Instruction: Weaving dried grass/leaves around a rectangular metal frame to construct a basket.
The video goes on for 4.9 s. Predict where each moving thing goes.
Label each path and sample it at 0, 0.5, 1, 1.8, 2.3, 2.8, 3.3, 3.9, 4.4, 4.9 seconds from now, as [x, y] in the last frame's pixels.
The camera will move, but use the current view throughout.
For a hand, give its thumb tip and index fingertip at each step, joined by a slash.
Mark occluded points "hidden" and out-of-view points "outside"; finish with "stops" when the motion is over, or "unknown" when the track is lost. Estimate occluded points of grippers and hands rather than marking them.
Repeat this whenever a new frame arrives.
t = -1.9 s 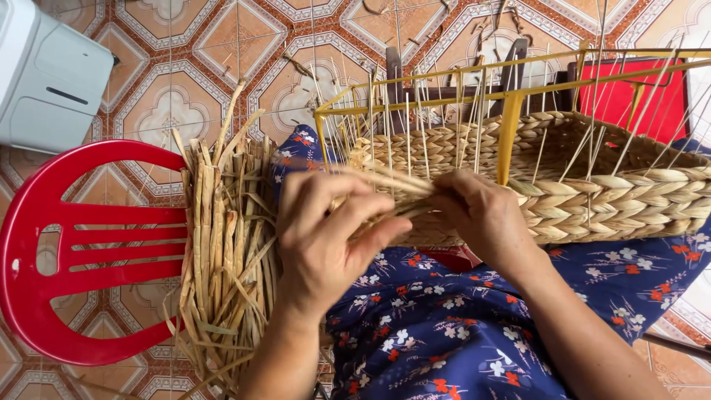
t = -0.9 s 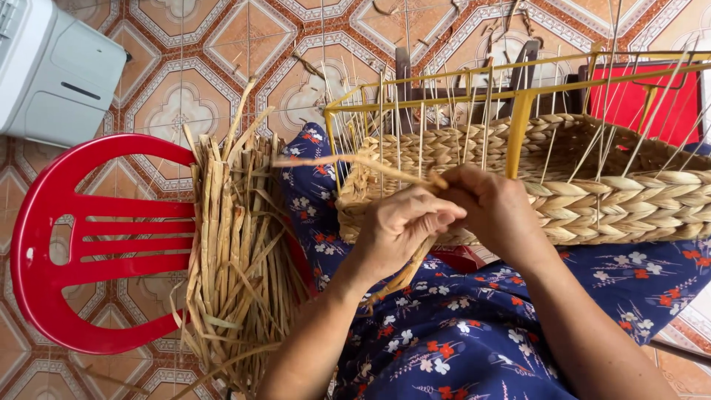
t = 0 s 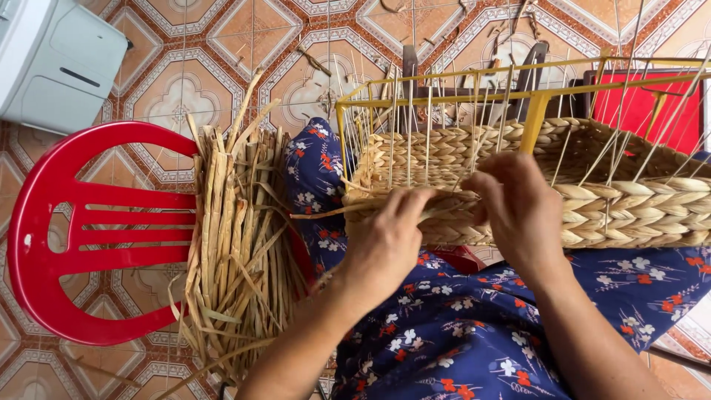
woven basket on yellow metal frame: [533, 163] [537, 163] [538, 164] [534, 163] [525, 164] [531, 165] [519, 170] [460, 166] [463, 164] [462, 160]
long dried grass strand: hidden hidden hidden hidden hidden hidden hidden [236, 218] [213, 233] [22, 191]
left hand: [413, 220]/[426, 190] [343, 161]/[386, 169] [449, 207]/[447, 188] [364, 203]/[346, 174] [387, 205]/[374, 193] [416, 181]/[424, 170] [395, 205]/[381, 181] [239, 206]/[234, 204] [205, 191]/[201, 192] outside
right hand: [476, 178]/[480, 167] [440, 195]/[446, 187] [443, 193]/[440, 190] [442, 183]/[446, 177] [419, 202]/[415, 186] [440, 185]/[440, 184] [416, 198]/[414, 184] [489, 190]/[482, 183] [510, 176]/[505, 177] [505, 181]/[498, 179]

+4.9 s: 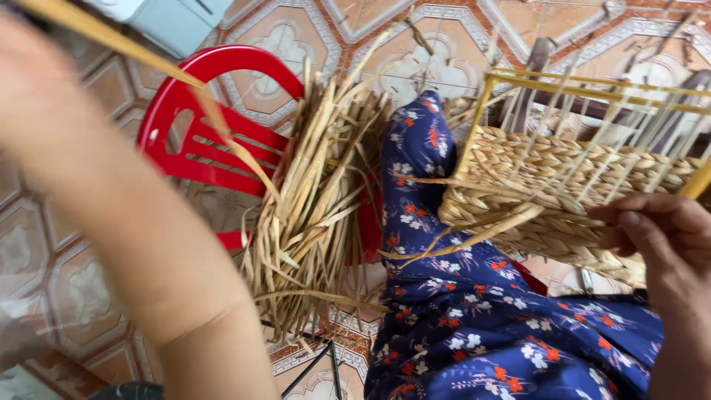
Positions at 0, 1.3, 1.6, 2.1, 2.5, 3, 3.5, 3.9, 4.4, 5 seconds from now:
woven basket on yellow metal frame: [583, 178] [670, 208] [672, 204] [677, 201] [672, 199] [673, 199] [666, 196] [663, 197] [668, 196] [670, 195]
long dried grass strand: [200, 91] [347, 209] [353, 210] [393, 252] [446, 214] [451, 261] [359, 158] [484, 208] [336, 164] [524, 83]
left hand: outside [527, 210]/[518, 198] [522, 219]/[520, 198] [476, 209]/[475, 203] [490, 202]/[470, 193] [512, 176]/[519, 165] [465, 191]/[457, 170] [473, 214]/[482, 188] [485, 199]/[483, 181] [501, 198]/[500, 191]
right hand: [631, 213]/[622, 209] [542, 245]/[548, 233] [547, 194]/[552, 195] [542, 210]/[544, 190] [516, 192]/[524, 186] [526, 188]/[524, 186] [512, 190]/[512, 180] [535, 175]/[535, 165] [490, 195]/[494, 181] [511, 184]/[509, 183]

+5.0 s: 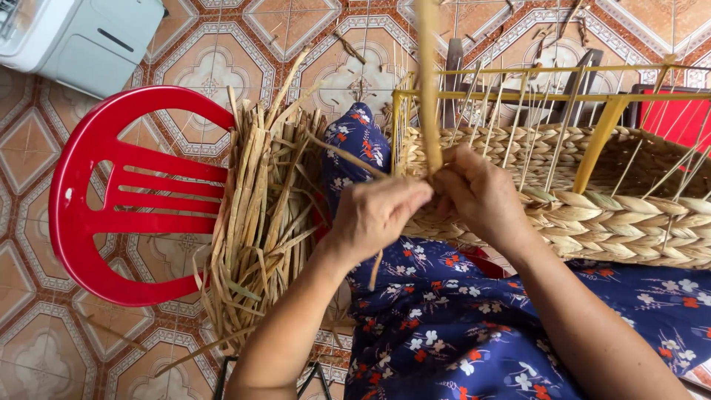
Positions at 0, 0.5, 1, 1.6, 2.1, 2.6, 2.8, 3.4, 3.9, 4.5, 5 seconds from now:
woven basket on yellow metal frame: [564, 167] [561, 166] [560, 167] [558, 170] [562, 170] [556, 171] [558, 174] [542, 162] [541, 162] [548, 159] [554, 164]
long dried grass strand: [429, 83] [249, 189] [250, 208] [267, 243] [286, 263] [361, 243] [361, 243] [341, 243] [273, 200] [316, 97] [390, 63]
left hand: [426, 193]/[425, 187] [365, 192]/[352, 202] [380, 207]/[372, 195] [363, 161]/[380, 162] [392, 164]/[408, 152] [360, 171]/[368, 160] [348, 165]/[352, 153] [375, 258]/[376, 232] [368, 191]/[367, 188] [380, 171]/[378, 166] [389, 185]/[402, 175]
right hand: [437, 178]/[435, 177] [419, 178]/[426, 173] [422, 199]/[419, 180] [411, 178]/[416, 165] [403, 168]/[409, 165] [465, 166]/[453, 152] [464, 171]/[453, 162] [376, 165]/[387, 165] [353, 168]/[358, 154] [381, 166]/[368, 159] [403, 157]/[410, 137]

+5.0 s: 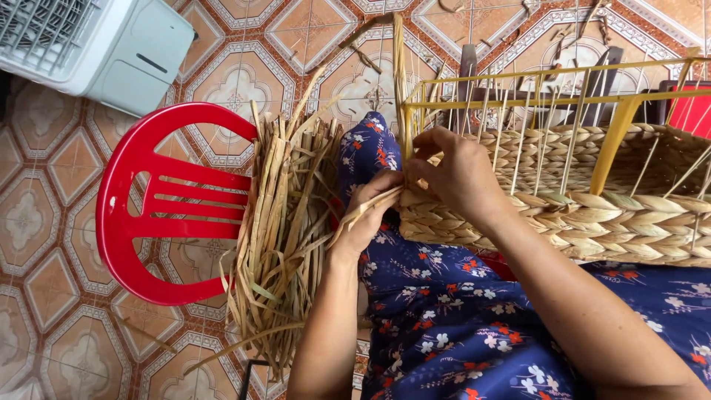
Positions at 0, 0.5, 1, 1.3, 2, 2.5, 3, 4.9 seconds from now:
woven basket on yellow metal frame: [567, 167] [572, 162] [571, 158] [566, 158] [574, 163] [581, 167] [574, 166] [531, 168]
long dried grass strand: [399, 72] [394, 80] [457, 173] [502, 203] [510, 183] [494, 317] [496, 303] [496, 303]
left hand: [401, 190]/[413, 181] [404, 181]/[411, 174] [403, 180]/[409, 175] [396, 187]/[393, 176] [401, 196]/[417, 176] [421, 181]/[421, 160] [421, 176]/[424, 169] [305, 183]/[308, 180]
right hand: [413, 163]/[420, 143] [428, 169]/[434, 165] [464, 208]/[433, 185] [616, 254]/[601, 258] [526, 211]/[533, 162] [436, 207]/[440, 166] [465, 173]/[453, 158] [575, 174]/[564, 158]

